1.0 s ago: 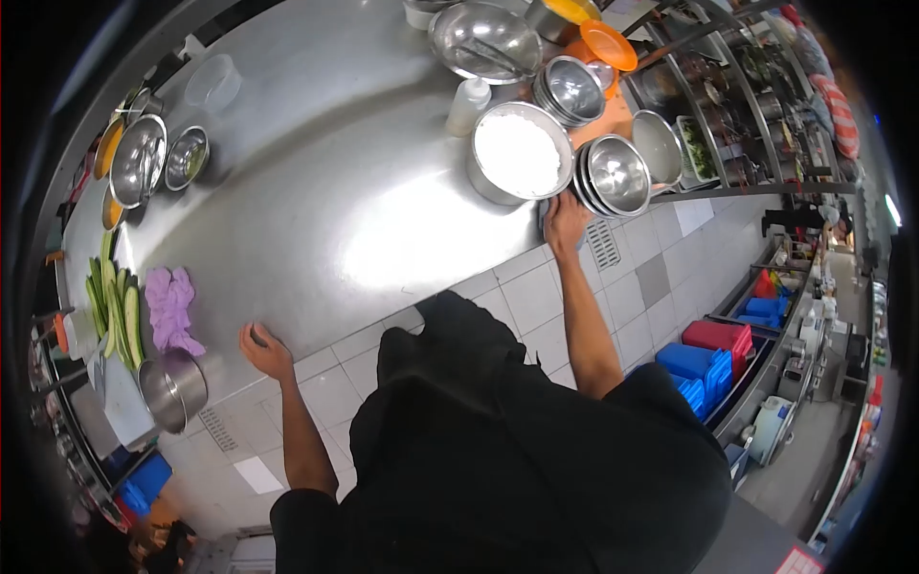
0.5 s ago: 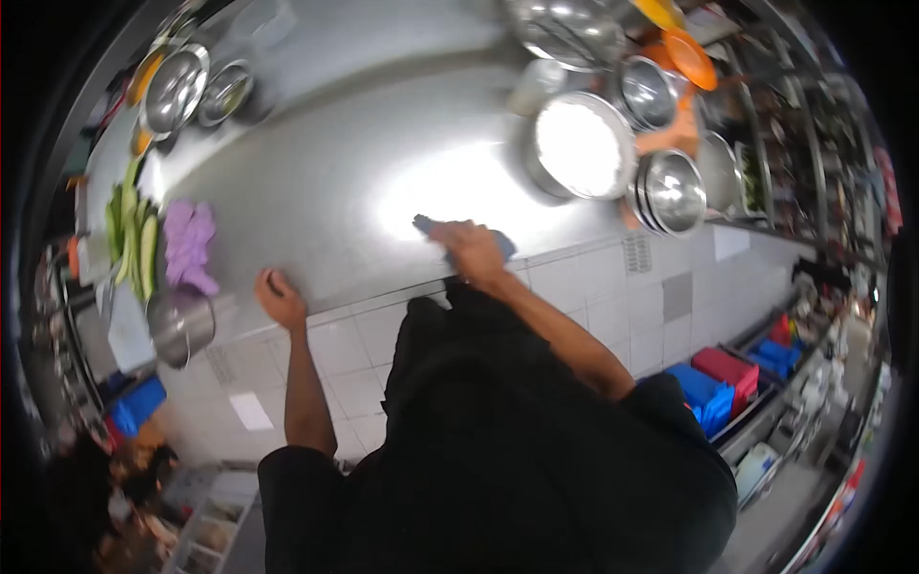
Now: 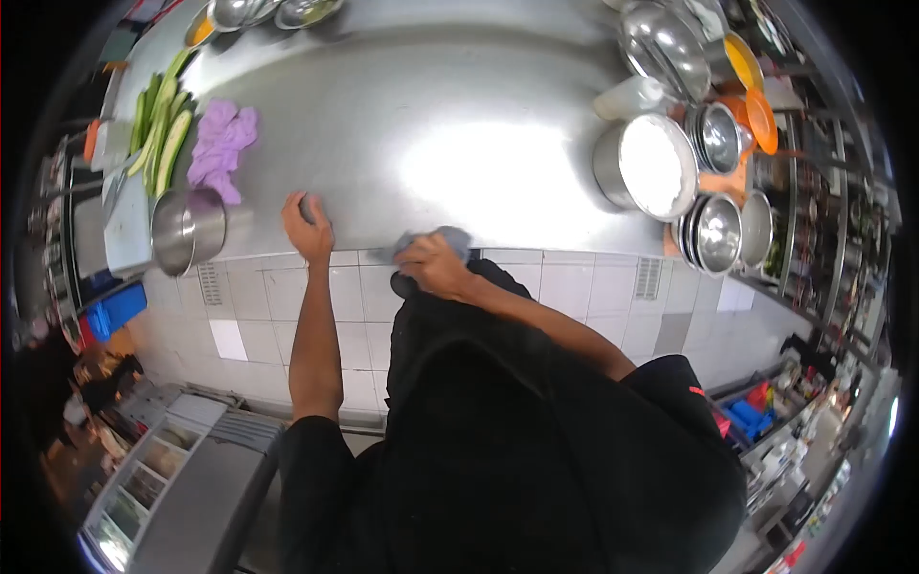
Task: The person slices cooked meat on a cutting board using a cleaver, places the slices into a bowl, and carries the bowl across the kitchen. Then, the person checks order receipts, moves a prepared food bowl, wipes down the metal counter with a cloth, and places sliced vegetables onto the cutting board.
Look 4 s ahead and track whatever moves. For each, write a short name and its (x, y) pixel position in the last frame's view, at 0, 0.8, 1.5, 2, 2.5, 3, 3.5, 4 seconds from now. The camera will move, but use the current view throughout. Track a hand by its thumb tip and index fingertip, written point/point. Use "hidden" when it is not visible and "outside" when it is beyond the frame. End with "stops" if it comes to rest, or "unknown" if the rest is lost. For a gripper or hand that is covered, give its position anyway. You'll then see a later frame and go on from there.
grey-blue cloth: (434, 244) (276, 265) (315, 155) stops
long halved cucumber: hidden (138, 154) (138, 154) (138, 154) (145, 138) (124, 216) (112, 238) (114, 249)
left hand: (314, 193)/(304, 189) (269, 344)/(269, 338) (154, 282)/(163, 268) (118, 224)/(118, 217) (137, 166)/(140, 159) (116, 233)/(120, 235) (106, 230)/(101, 233) (112, 239)/(100, 245)
right hand: (419, 267)/(406, 265) (261, 291)/(246, 289) (181, 250)/(206, 213) (125, 173)/(134, 159) (152, 150)/(161, 142) (154, 146)/(158, 153) (111, 194)/(111, 189) (218, 138)/(229, 103)

